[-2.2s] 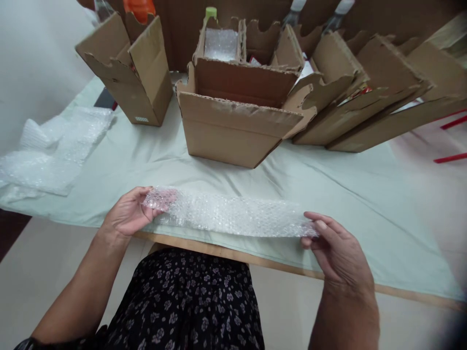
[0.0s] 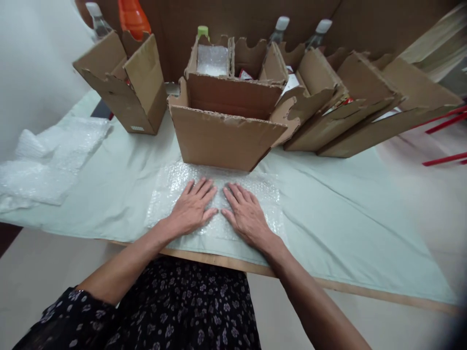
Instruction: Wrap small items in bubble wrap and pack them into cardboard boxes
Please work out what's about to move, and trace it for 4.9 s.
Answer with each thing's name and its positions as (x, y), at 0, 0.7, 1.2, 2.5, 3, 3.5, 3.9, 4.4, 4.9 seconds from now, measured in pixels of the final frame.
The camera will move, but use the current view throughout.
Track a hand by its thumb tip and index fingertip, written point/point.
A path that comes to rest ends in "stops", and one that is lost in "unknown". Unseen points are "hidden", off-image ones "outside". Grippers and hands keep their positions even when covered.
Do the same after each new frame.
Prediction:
clear bubble wrap sheet: (217, 202) (217, 203) (218, 203) (225, 211) (228, 211) (223, 208) (222, 209) (187, 211) (175, 201)
left hand: (214, 208)/(217, 189) (213, 205)/(210, 182) (185, 196)/(180, 178) (163, 215)/(170, 214) (168, 198)/(164, 204) (166, 193)/(161, 184) (163, 196)/(159, 198) (152, 156)/(156, 150) (164, 148)/(168, 138)
right hand: (223, 208)/(222, 189) (229, 203)/(231, 185) (248, 207)/(251, 190) (297, 237)/(295, 237) (290, 216)/(292, 213) (277, 208)/(279, 200) (275, 208)/(278, 210) (220, 243)/(208, 225) (193, 243)/(183, 238)

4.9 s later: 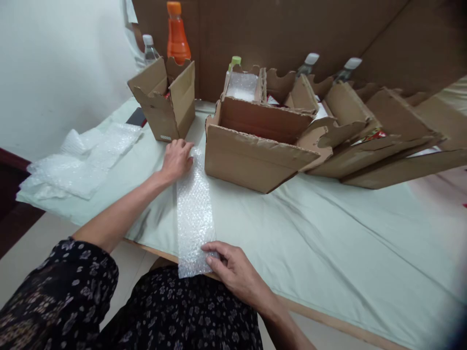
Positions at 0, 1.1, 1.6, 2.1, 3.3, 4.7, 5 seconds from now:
clear bubble wrap sheet: (194, 211) (181, 195) (184, 191) (186, 192) (185, 199) (186, 205) (184, 216)
left hand: (189, 159)/(192, 150) (173, 237)/(177, 207) (169, 220)/(169, 201) (172, 220)/(174, 205) (171, 225)/(175, 220) (172, 222)/(174, 212) (172, 230)/(176, 219)
right hand: (209, 258)/(198, 251) (202, 229)/(193, 216) (194, 222)/(204, 198) (197, 238)/(187, 230) (196, 223)/(189, 221) (193, 229)/(185, 222) (193, 230)/(188, 222)

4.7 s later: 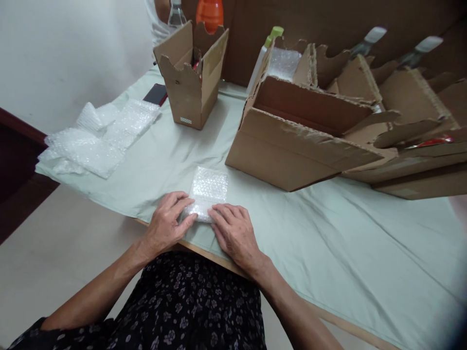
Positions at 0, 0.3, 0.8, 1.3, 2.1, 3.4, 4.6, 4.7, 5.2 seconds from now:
clear bubble wrap sheet: (208, 196) (206, 208) (207, 199) (211, 213) (240, 234) outside (321, 149) (321, 149) (326, 191)
open cardboard box with red snack bags: (299, 136) (299, 136) (299, 136) (299, 136) (299, 136) (297, 146) (293, 150) (291, 148) (283, 185)
left hand: (192, 212)/(195, 202) (193, 220)/(197, 210) (189, 206)/(184, 187) (214, 218)/(217, 201) (228, 244)/(239, 235) (251, 150)/(267, 148) (246, 145)/(235, 106) (254, 150)/(246, 119) (241, 195)/(229, 182)
right hand: (214, 222)/(206, 213) (215, 223)/(209, 214) (216, 214)/(209, 203) (219, 227)/(218, 218) (253, 231)/(250, 216) outside (375, 180)/(379, 162) (324, 185)/(332, 164) (314, 218)/(309, 207)

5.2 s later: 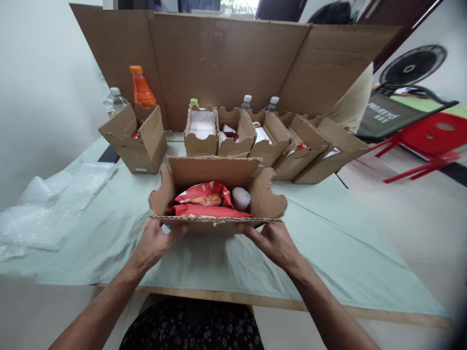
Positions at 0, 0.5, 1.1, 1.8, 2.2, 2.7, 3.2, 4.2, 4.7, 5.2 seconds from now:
clear bubble wrap sheet: (241, 198) (260, 205) (241, 210) (194, 216) (182, 195) (180, 188) hidden hidden hidden hidden
open cardboard box with red snack bags: (216, 202) (235, 207) (219, 210) (174, 198) (172, 180) (169, 173) (164, 161) (169, 141) stops
left hand: (186, 220)/(179, 212) (199, 224)/(191, 211) (187, 230)/(179, 211) (142, 209)/(147, 194) (151, 192)/(156, 176) (150, 181)/(159, 170) (147, 181)/(156, 177) (164, 166)/(162, 170) (158, 170)/(160, 170) (127, 147)/(132, 142)
right hand: (238, 220)/(239, 212) (260, 225)/(263, 225) (242, 235)/(242, 225) (198, 228)/(198, 212) (189, 211)/(190, 200) (186, 208)/(186, 194) (181, 193)/(185, 177) (188, 192)/(184, 189) stops

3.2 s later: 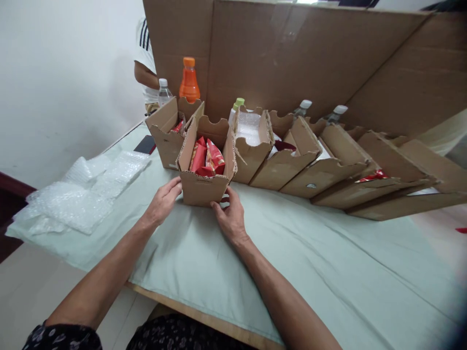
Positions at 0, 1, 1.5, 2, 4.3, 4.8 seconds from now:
open cardboard box with red snack bags: (207, 165) (211, 142) stops
open cardboard box with orange-red snack packs: (171, 133) (171, 133) (171, 133) (174, 135) (277, 215) (282, 191)
left hand: (184, 184)/(192, 179) (198, 168)/(194, 171) (192, 170)/(192, 171) (167, 142)/(173, 138) (217, 201)/(226, 194) (219, 190)/(227, 184)
right hand: (213, 202)/(220, 185) (220, 202)/(216, 198) (221, 202)/(216, 200) (221, 201)/(215, 200) (303, 213)/(301, 203) unknown

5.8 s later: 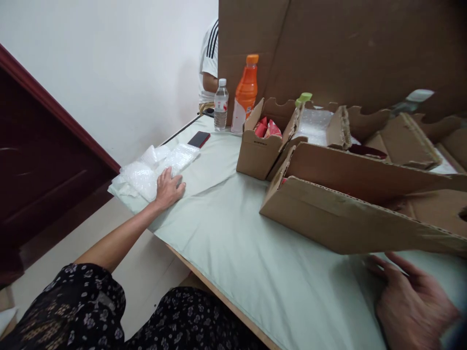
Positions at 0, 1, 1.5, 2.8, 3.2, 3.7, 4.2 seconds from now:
clear bubble wrap sheet: (174, 165) (282, 224) outside (312, 293) (311, 291) (316, 300) (333, 321)
left hand: (183, 184)/(183, 179) (273, 240)/(281, 251) (347, 334)/(405, 344) (289, 305)/(299, 277) (263, 277)/(267, 250) (262, 279)/(268, 285) (259, 273)/(272, 271)
right hand: (377, 259)/(382, 253) (356, 291)/(351, 277) unknown

